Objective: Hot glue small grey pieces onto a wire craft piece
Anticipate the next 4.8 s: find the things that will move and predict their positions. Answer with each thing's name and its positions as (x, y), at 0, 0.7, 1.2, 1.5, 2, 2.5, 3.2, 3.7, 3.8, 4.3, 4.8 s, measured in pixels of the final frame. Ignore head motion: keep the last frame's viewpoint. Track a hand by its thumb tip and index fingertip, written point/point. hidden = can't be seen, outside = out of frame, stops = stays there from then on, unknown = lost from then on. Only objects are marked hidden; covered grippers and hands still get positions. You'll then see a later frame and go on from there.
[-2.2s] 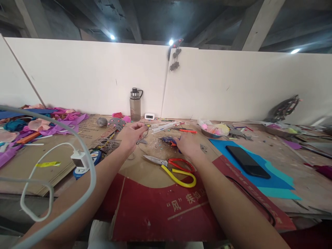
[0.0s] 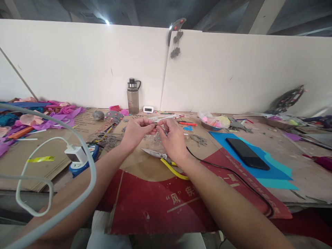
small wire craft piece: (156, 125) (157, 125) (156, 125) (155, 125) (156, 126) (156, 127) (157, 130) (157, 129) (157, 129) (158, 130) (148, 125)
left hand: (158, 123)/(154, 125) (160, 125)/(156, 124) (158, 124)/(156, 126) (156, 123)/(155, 125) (157, 125)/(155, 126) (157, 126)/(156, 127) (158, 128)/(157, 130) (157, 128)/(156, 129) (157, 128)/(157, 130) (158, 132)/(159, 131) (149, 122)/(149, 123)
right hand: (160, 127)/(159, 125) (161, 124)/(159, 129) (159, 126)/(158, 130) (158, 127)/(158, 131) (160, 126)/(160, 132) (159, 125)/(159, 127) (159, 128)/(160, 131) (158, 128)/(158, 131) (159, 128)/(159, 131) (160, 131)/(159, 134) (155, 132)/(153, 137)

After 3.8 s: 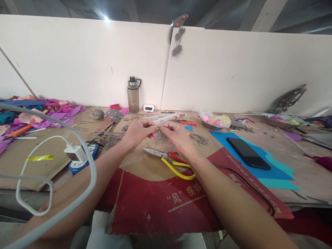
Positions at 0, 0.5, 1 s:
small wire craft piece: (158, 128) (159, 130) (149, 124)
left hand: (159, 127)/(158, 129) (159, 131)/(160, 130) (150, 121)/(150, 122)
right hand: (160, 127)/(160, 131) (161, 131)/(160, 133) (156, 132)/(154, 136)

